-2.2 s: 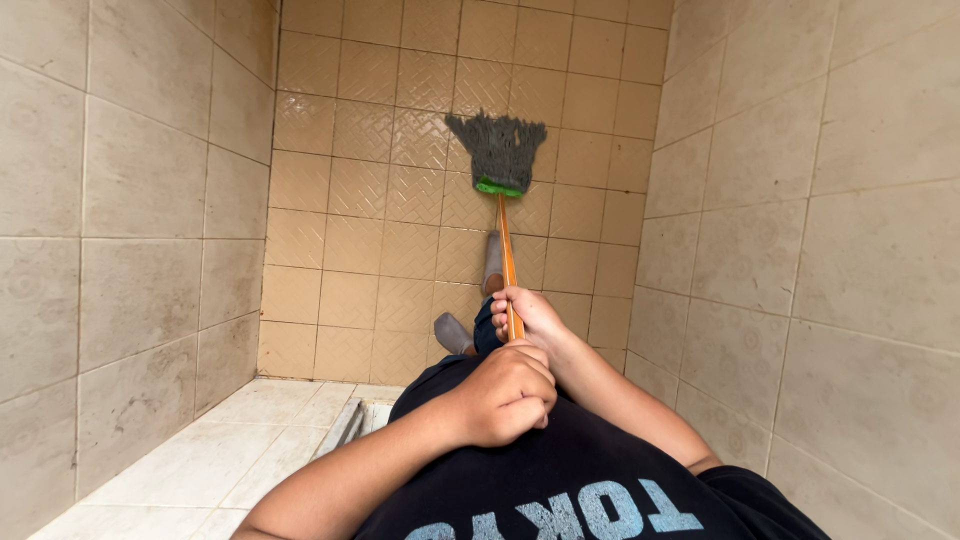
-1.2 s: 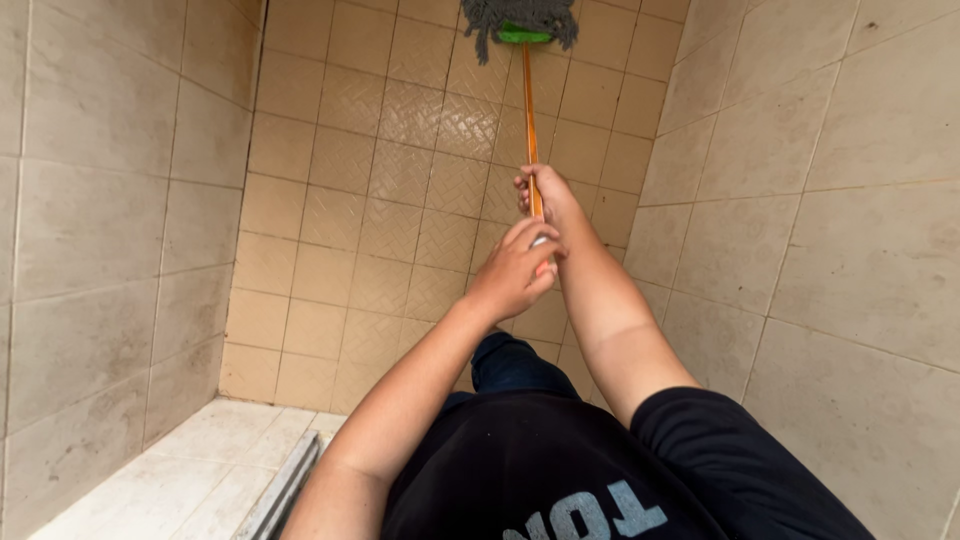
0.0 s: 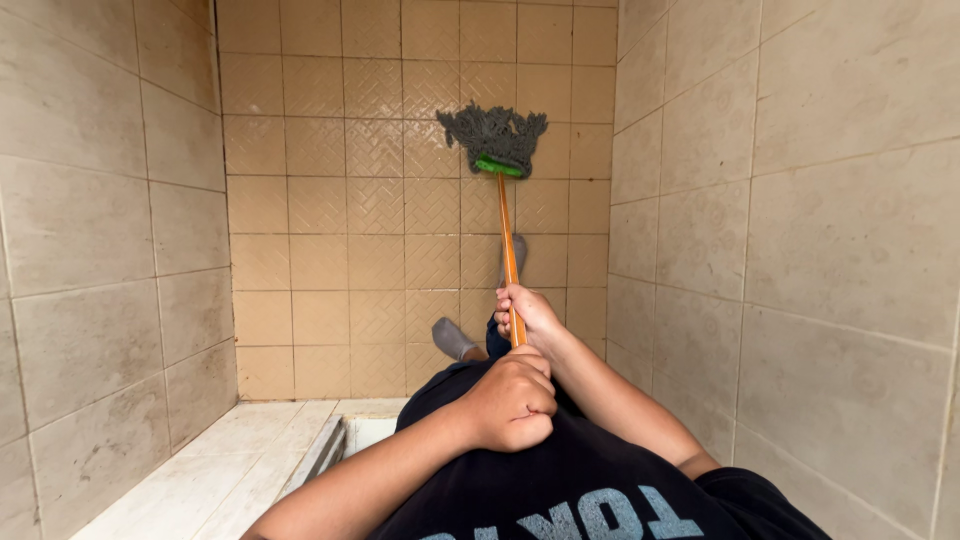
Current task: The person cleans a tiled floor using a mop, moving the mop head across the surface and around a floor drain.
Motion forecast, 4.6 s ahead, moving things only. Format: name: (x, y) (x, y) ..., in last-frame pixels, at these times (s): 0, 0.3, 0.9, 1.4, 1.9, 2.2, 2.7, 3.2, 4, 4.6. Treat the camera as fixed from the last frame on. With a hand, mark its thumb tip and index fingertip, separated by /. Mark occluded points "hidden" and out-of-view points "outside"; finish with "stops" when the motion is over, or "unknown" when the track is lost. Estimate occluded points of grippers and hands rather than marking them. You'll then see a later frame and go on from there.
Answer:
grey string mop with orange handle: (502, 197) (532, 97) outside (551, 147) (557, 183) (580, 64) outside (623, 131) (645, 106) (639, 6)
left hand: (539, 425)/(524, 420) (575, 288)/(567, 289) (622, 145)/(630, 114) (611, 373)/(599, 360) (599, 396)/(592, 386) (645, 241)/(645, 231) (650, 111)/(655, 101) (683, 347)/(673, 347) (695, 301)/(698, 305) (692, 186)/(702, 139)
right hand: (502, 293)/(503, 294) (524, 210)/(527, 214) (561, 88)/(556, 94) (542, 249)/(539, 254) (540, 271)/(550, 280) (564, 172)/(577, 181) (580, 73)/(578, 80) (594, 231)/(594, 239) (617, 211)/(616, 219) (640, 72)/(637, 82)

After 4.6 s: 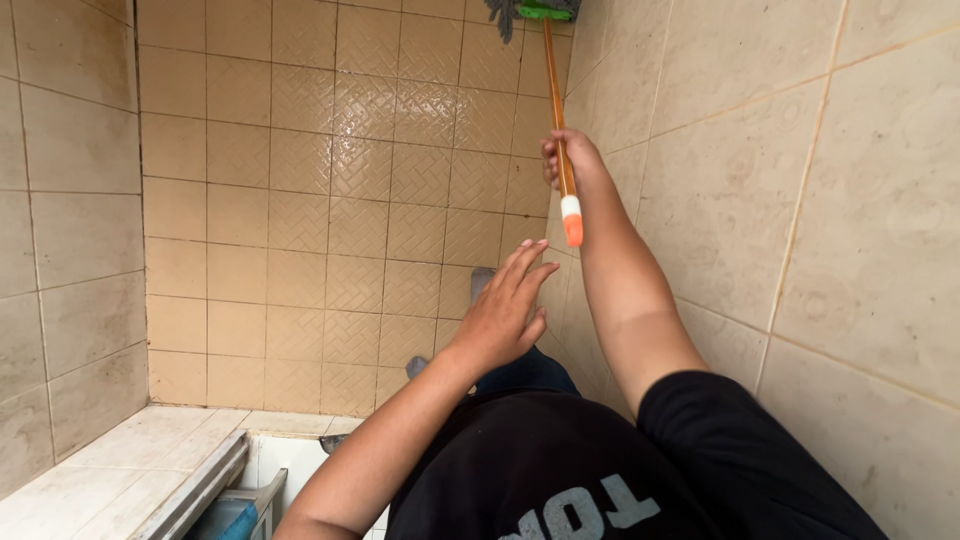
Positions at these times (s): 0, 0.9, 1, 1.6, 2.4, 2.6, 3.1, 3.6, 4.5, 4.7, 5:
grey string mop with orange handle: (550, 63) (499, 373) (502, 363) (522, 168) (472, 395) (473, 425) (496, 294) (499, 235) (358, 397) (377, 300) (376, 219)
left hand: (540, 312)/(553, 264) outside outside (545, 373)/(536, 359) outside outside (486, 525)/(478, 507) (461, 439)/(455, 433) outside outside/(373, 533) (387, 429)/(381, 424)
right hand: (553, 132)/(548, 144) (497, 404)/(511, 425) (502, 403)/(517, 427) (538, 222)/(518, 234) (457, 409)/(466, 403) (469, 434)/(474, 421) (497, 320)/(496, 322) (484, 277)/(489, 270) (393, 410)/(390, 408) (407, 335)/(406, 332) (407, 272)/(410, 267)

